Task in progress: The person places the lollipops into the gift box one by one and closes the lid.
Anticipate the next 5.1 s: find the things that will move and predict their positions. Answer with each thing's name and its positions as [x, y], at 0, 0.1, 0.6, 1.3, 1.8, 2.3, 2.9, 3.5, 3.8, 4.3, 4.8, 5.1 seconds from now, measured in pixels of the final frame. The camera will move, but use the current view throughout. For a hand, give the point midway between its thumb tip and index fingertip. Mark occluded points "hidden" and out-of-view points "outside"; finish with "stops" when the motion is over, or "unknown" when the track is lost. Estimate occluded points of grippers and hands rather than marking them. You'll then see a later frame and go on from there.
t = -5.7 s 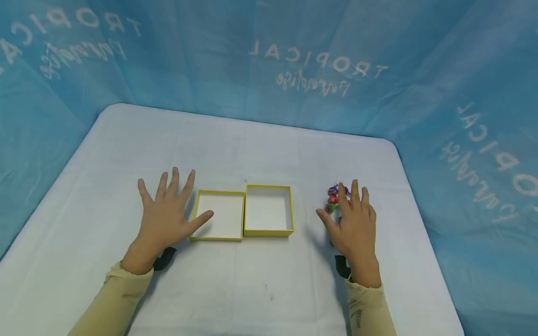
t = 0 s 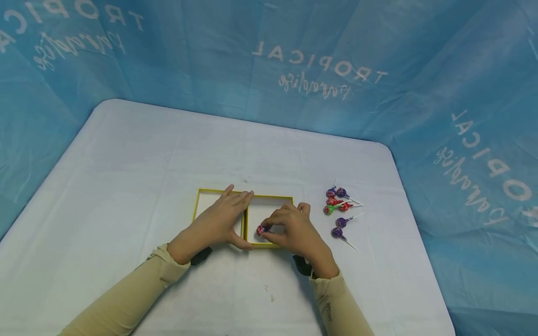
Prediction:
right hand: [262, 234] [261, 236] [260, 237] [262, 236] [264, 231] [273, 220] [288, 219] [322, 219] [335, 221] [342, 227] [341, 231] [341, 232]

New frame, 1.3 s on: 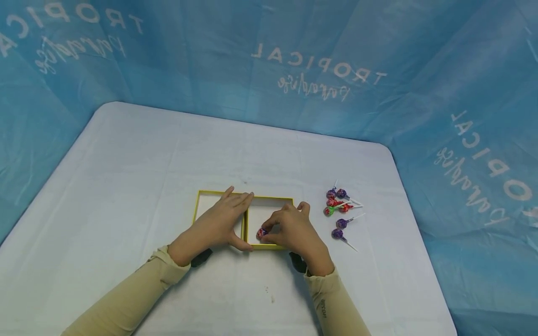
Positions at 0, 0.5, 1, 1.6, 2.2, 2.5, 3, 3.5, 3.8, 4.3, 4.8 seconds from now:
right hand: [262, 237] [264, 233] [273, 222] [288, 220] [322, 220] [336, 222] [342, 228] [341, 232] [341, 233] stops

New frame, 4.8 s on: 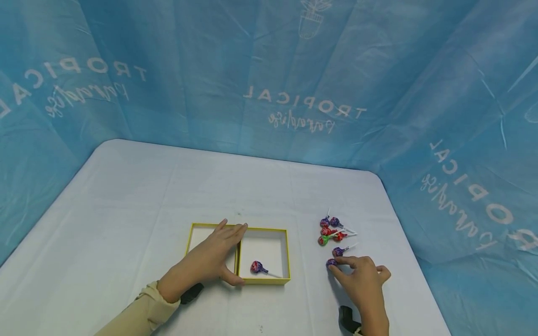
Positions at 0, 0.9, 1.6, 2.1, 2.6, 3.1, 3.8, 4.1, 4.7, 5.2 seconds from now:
purple lollipop: [331, 264] [323, 255] [304, 241] [282, 236] [270, 241] [262, 243] [258, 247] [257, 249] [255, 256] [254, 259]
right hand: [334, 266] [325, 256] [305, 242] [282, 238] [270, 241] [262, 243] [259, 248] [257, 251] [254, 258] [254, 262]

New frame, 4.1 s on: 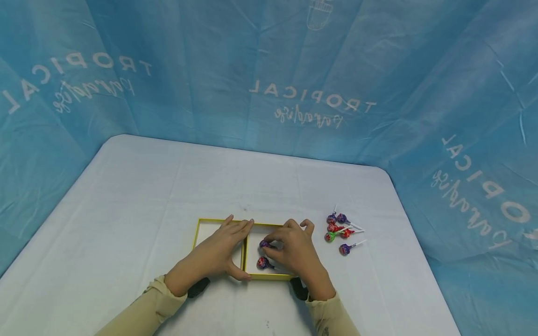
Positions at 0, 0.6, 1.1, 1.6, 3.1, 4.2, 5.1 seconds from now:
right hand: [264, 247] [261, 254] [260, 258] [262, 256] [322, 243] [343, 246] [344, 249]

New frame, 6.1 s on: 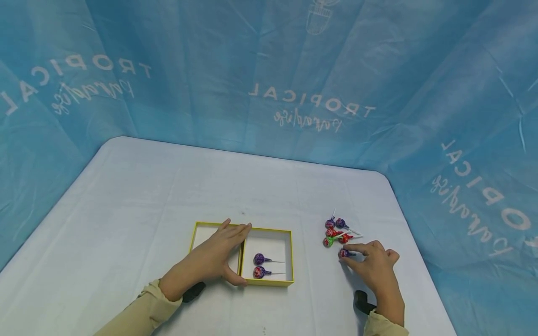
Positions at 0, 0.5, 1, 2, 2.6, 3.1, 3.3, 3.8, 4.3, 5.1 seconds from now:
purple and red lollipop: [343, 253] [338, 246] [318, 243] [291, 242] [274, 242] [266, 244] [263, 245] [262, 247] stops
right hand: [344, 255] [338, 247] [316, 244] [288, 244] [272, 244] [263, 247] [261, 248] stops

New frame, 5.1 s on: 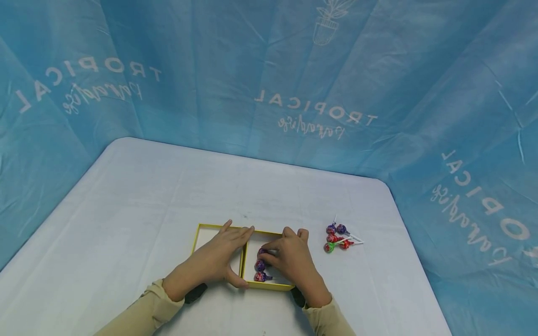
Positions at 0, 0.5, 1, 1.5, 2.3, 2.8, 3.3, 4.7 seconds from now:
right hand: [260, 254] [260, 254] [264, 252] [283, 245] [309, 242] [326, 244] [329, 246] [331, 249]

